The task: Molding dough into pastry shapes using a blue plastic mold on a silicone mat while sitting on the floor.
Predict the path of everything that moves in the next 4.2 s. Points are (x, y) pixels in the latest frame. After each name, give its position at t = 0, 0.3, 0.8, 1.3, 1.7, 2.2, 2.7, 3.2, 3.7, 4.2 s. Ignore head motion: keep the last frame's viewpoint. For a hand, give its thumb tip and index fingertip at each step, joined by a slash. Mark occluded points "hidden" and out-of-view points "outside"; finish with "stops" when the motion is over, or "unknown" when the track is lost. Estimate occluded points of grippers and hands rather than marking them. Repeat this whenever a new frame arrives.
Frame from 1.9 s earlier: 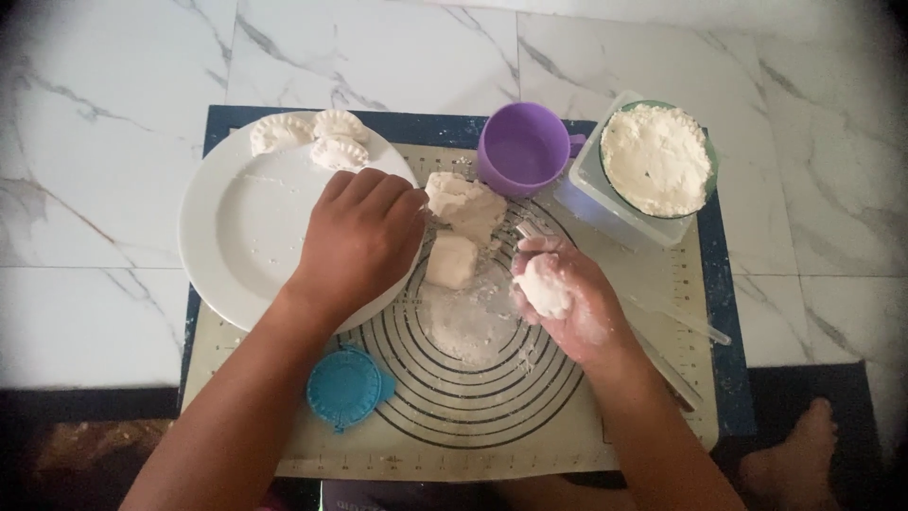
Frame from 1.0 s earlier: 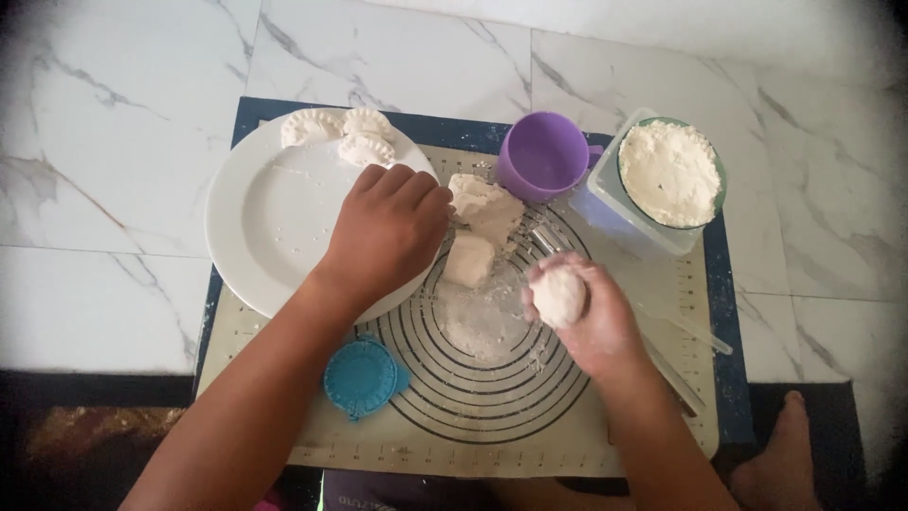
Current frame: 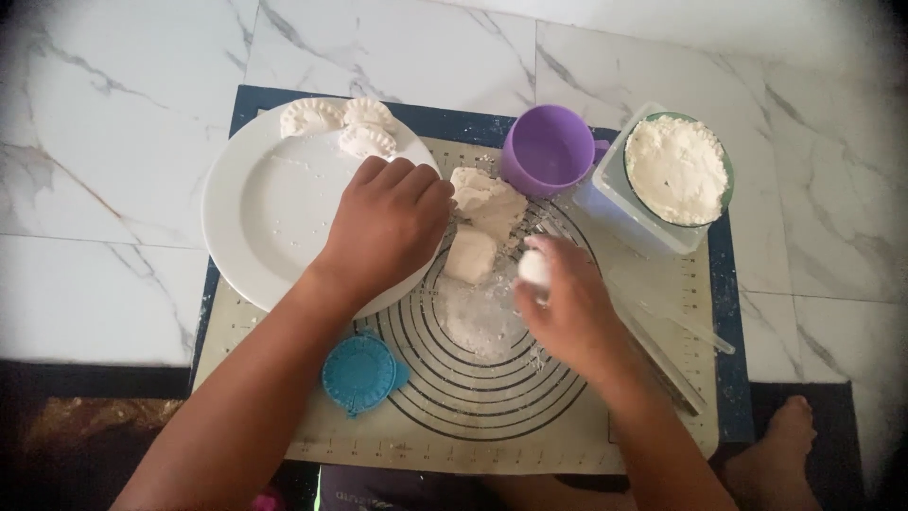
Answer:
small white dough ball: (535, 268) (516, 273) (525, 318) (518, 298) (488, 299) (533, 277) (545, 300) (509, 315) (495, 316) (480, 317)
right hand: (522, 274)/(531, 245) (499, 282)/(516, 247) (522, 340)/(516, 297) (503, 303)/(527, 278) (483, 287)/(500, 271) (517, 274)/(531, 268) (520, 314)/(547, 273) (491, 311)/(528, 280) (468, 324)/(483, 310) (468, 303)/(480, 306)

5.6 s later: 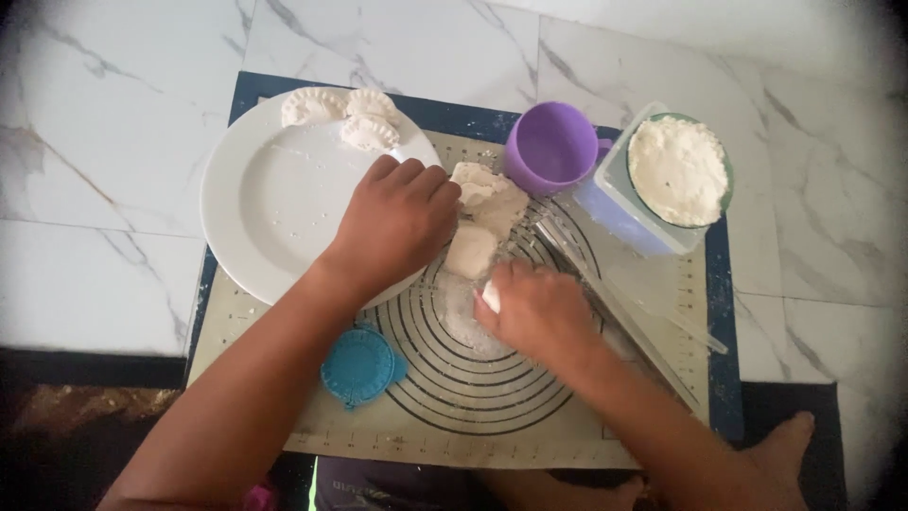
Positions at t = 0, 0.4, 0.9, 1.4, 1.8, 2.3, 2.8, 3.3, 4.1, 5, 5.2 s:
small white dough ball: (491, 295) (518, 335) (514, 291) (525, 279) (530, 263) (537, 263) (548, 249) (541, 277) (535, 245) (529, 246) (539, 253)
right hand: (479, 293)/(509, 278) (504, 354)/(526, 313) (497, 302)/(520, 276) (511, 289)/(529, 263) (516, 273)/(541, 245) (530, 274)/(539, 254) (578, 187)/(525, 218) (542, 233)/(531, 254) (539, 220)/(524, 206) (540, 211)/(519, 207) (538, 224)/(529, 214)

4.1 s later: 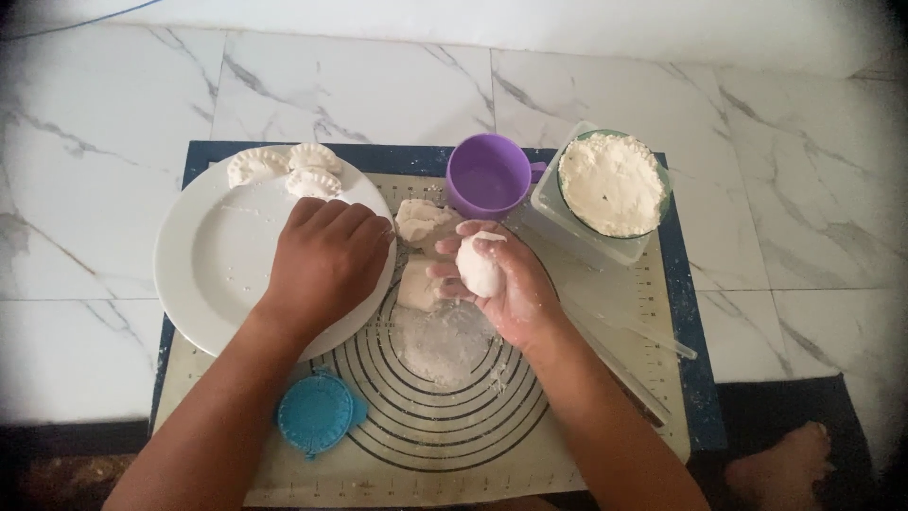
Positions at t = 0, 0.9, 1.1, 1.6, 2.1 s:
small white dough ball: (480, 265) (473, 267) (485, 272) (479, 274) (485, 291)
right hand: (478, 241)/(467, 227) (478, 232)/(462, 229) (477, 245)/(473, 235) (474, 236)/(471, 246) (488, 234)/(471, 263)

